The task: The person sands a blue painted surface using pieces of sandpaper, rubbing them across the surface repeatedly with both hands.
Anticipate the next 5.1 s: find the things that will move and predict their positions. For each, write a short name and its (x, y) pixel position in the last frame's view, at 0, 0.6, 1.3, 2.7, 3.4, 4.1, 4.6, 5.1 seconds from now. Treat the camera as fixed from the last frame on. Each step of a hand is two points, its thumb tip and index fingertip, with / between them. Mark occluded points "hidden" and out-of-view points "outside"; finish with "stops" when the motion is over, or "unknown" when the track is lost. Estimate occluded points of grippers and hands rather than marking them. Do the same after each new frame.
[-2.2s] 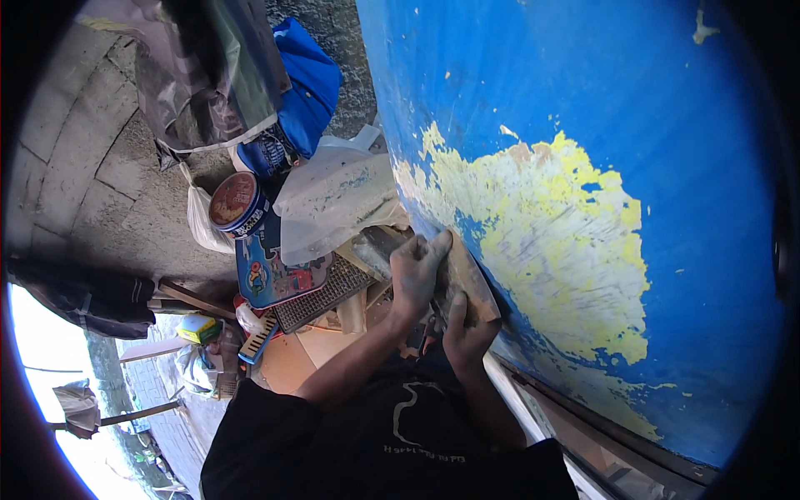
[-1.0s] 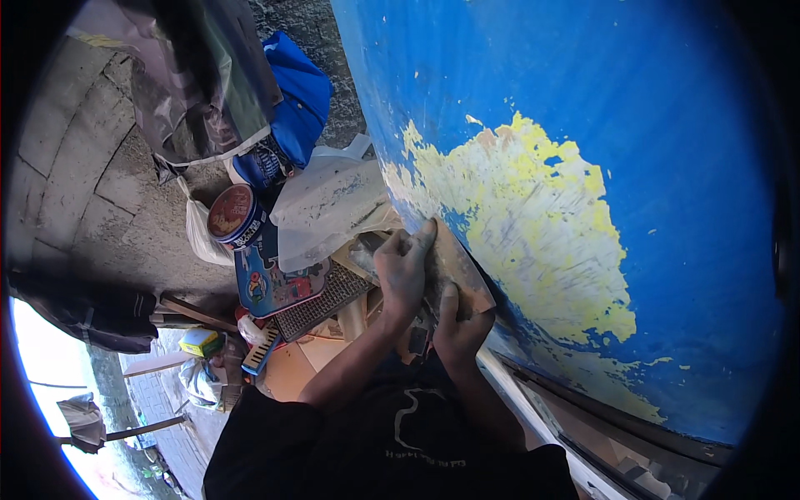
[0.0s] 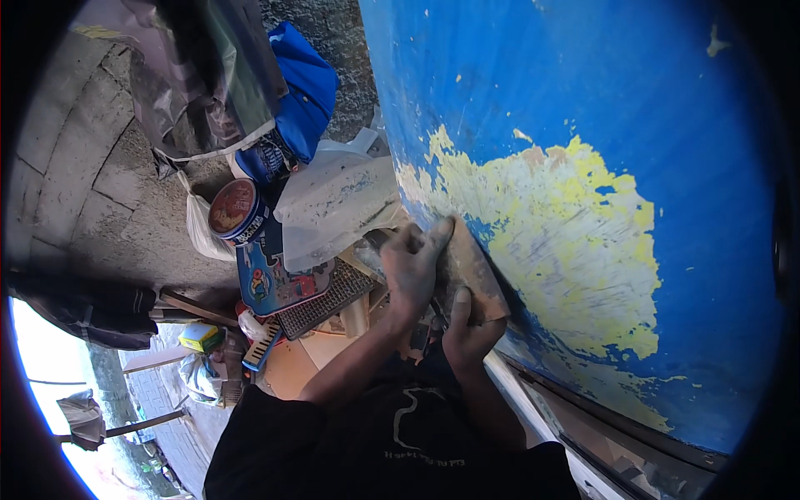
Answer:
rusty rectangular metal scraper plate: (466, 275) (479, 284) (468, 279) (476, 277) (468, 239) (464, 256) (452, 234) (460, 239)
left hand: (448, 222)/(437, 249) (458, 228)/(438, 253) (446, 227)/(437, 249) (455, 211)/(441, 240) (436, 190)/(452, 218) (430, 273)/(399, 213) (464, 245)/(444, 203) (458, 251)/(447, 215)
right hand: (458, 291)/(468, 275) (477, 305)/(479, 287) (462, 295)/(461, 292) (468, 285)/(473, 272) (465, 264)/(473, 247) (462, 267)/(469, 262) (425, 244)/(447, 222) (449, 233)/(456, 222)

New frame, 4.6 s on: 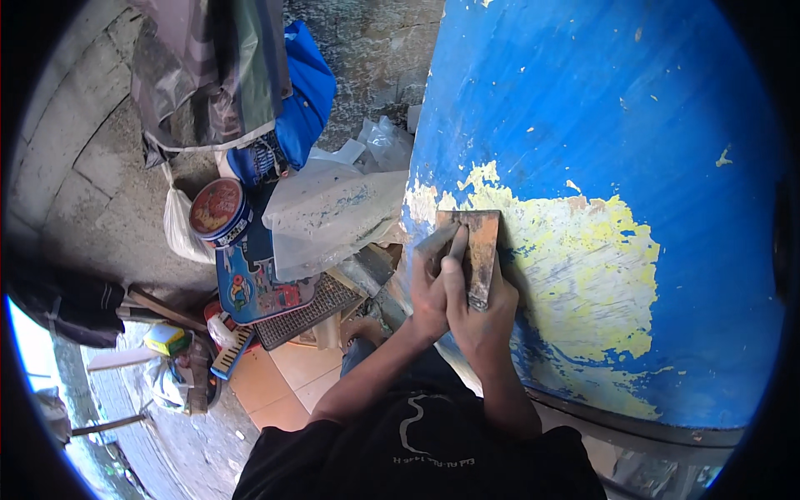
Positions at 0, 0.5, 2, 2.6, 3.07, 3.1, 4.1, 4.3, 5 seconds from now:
rusty rectangular metal scraper plate: (468, 254) (474, 259) (481, 258) (484, 261) (471, 245) (475, 258) (470, 267) (467, 286) (463, 264)
left hand: (472, 265)/(461, 225) (467, 269)/(463, 236) (471, 279)/(472, 233) (463, 283)/(472, 235) (463, 269)/(463, 216) (466, 278)/(468, 226) (453, 290)/(467, 244) (462, 298)/(469, 258) (454, 285)/(462, 238)
right hand: (447, 262)/(466, 243) (468, 254)/(473, 244) (471, 257)/(476, 244) (470, 264)/(477, 258) (467, 263)/(477, 250) (468, 265)/(476, 253) (454, 274)/(462, 267) (465, 287)/(472, 280) (460, 274)/(479, 252)

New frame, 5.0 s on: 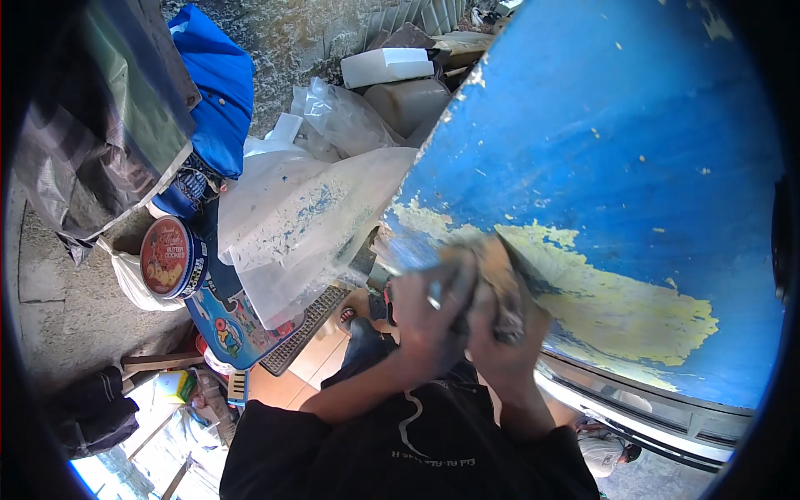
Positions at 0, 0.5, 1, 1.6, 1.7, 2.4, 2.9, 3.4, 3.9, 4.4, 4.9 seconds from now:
rusty rectangular metal scraper plate: (482, 284) (470, 262) (482, 289) (462, 258) (475, 264) (484, 287) (478, 288) (471, 275) (473, 286) (461, 274) (444, 260)
left hand: (472, 301)/(478, 257) (462, 286)/(461, 238) (474, 298)/(476, 250) (454, 279)/(444, 228) (462, 282)/(449, 227) (468, 295)/(465, 247) (466, 294)/(468, 252) (462, 286)/(455, 242) (464, 289)/(466, 247) (451, 279)/(441, 233) (440, 264)/(425, 218)
right hand: (482, 299)/(499, 267) (473, 274)/(474, 255) (483, 289)/(487, 272) (455, 258)/(462, 237) (465, 266)/(474, 245) (473, 282)/(478, 266) (468, 286)/(477, 267) (460, 275)/(467, 256) (470, 286)/(477, 270) (457, 268)/(464, 249) (439, 249)/(447, 228)

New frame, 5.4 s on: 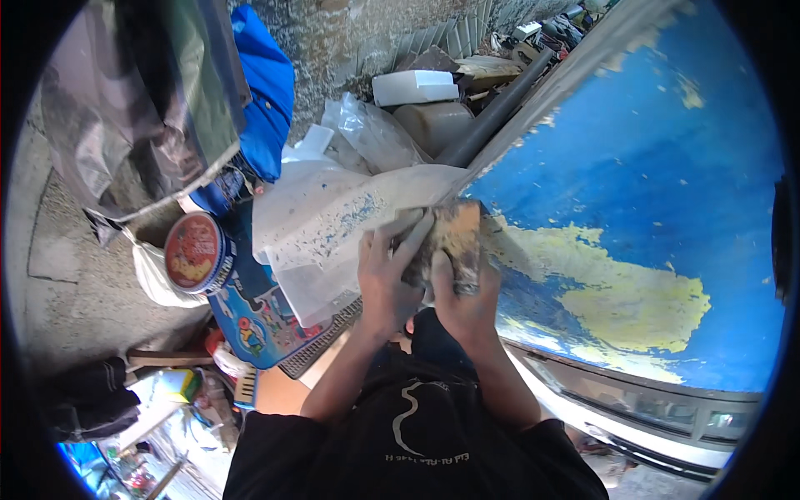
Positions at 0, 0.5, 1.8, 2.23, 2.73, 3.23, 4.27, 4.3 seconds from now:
rusty rectangular metal scraper plate: (440, 246) (466, 290) (519, 283) (505, 257) (511, 264) (518, 263) (528, 276) (530, 281)
left hand: (433, 267)/(435, 219) (448, 285)/(433, 243) (506, 285)/(509, 246) (495, 264)/(493, 223) (497, 281)/(505, 237) (506, 279)/(509, 230) (512, 276)/(518, 239) (514, 274)/(520, 238)
right hand: (445, 252)/(452, 236) (468, 307)/(473, 281) (518, 284)/(524, 259) (504, 265)/(503, 251) (511, 273)/(505, 268) (521, 272)/(515, 263) (520, 285)/(519, 276) (522, 282)/(522, 273)

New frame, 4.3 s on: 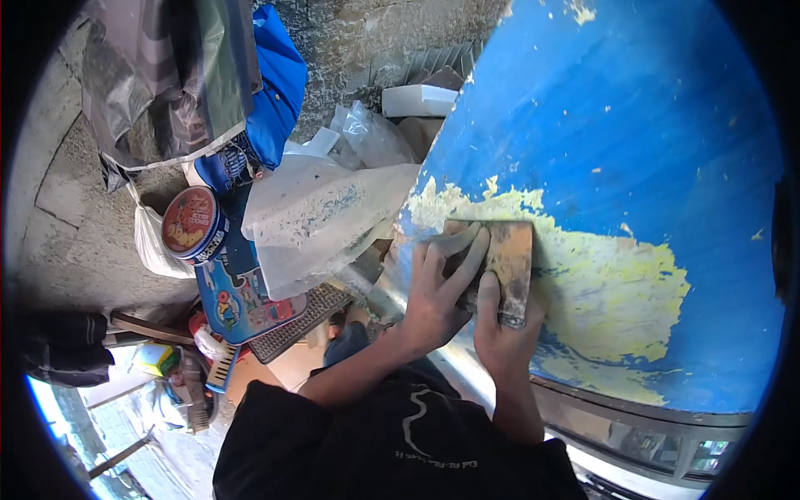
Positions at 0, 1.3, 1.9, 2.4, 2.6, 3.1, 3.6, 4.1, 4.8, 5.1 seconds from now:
rusty rectangular metal scraper plate: (489, 269) (500, 270) (504, 262) (506, 275) (507, 275) (501, 271) (496, 272) (500, 269) (497, 245) (492, 262)
left hand: (477, 266)/(479, 221) (490, 272)/(487, 225) (500, 268)/(491, 221) (502, 278)/(494, 226) (499, 275)/(493, 220) (495, 274)/(490, 220) (490, 272)/(480, 217) (493, 282)/(491, 231) (488, 265)/(480, 210) (486, 281)/(480, 228)
right hand: (478, 266)/(481, 260) (486, 272)/(490, 261) (488, 263)/(495, 249) (491, 275)/(498, 263) (493, 270)/(497, 261) (481, 266)/(489, 256) (480, 257)/(485, 251) (486, 277)/(493, 260) (483, 263)/(501, 241) (474, 279)/(491, 257)

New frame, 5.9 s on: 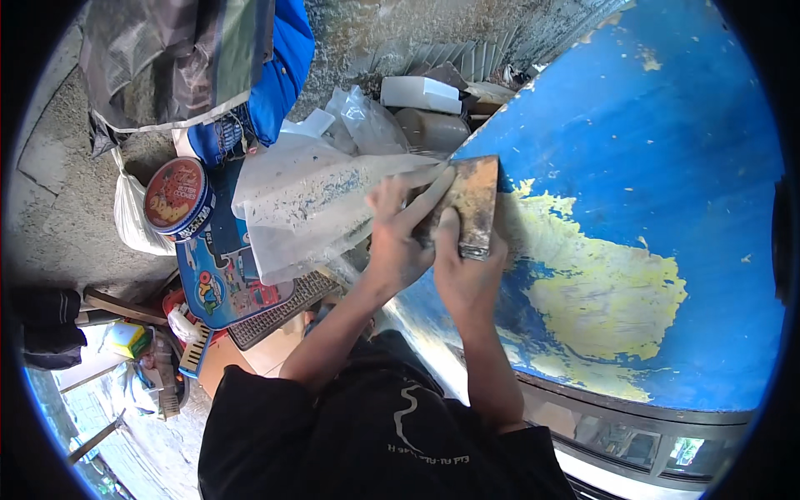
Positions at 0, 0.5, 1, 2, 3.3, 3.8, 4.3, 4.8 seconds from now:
rusty rectangular metal scraper plate: (456, 206) (448, 266) (444, 233) (450, 224) (457, 227) (461, 232) (464, 240) (467, 243)
left hand: (449, 232)/(450, 176) (423, 262)/(415, 235) (431, 212)/(415, 196) (433, 172)/(418, 184) (442, 170)/(429, 182) (446, 174)/(426, 188) (453, 180)/(434, 199) (449, 187)/(434, 201)
right hand: (453, 224)/(459, 214) (442, 288)/(446, 272) (447, 251)/(442, 237) (451, 226)/(446, 221) (467, 222)/(459, 216) (470, 228)/(461, 225) (476, 236)/(466, 237) (481, 237)/(473, 233)

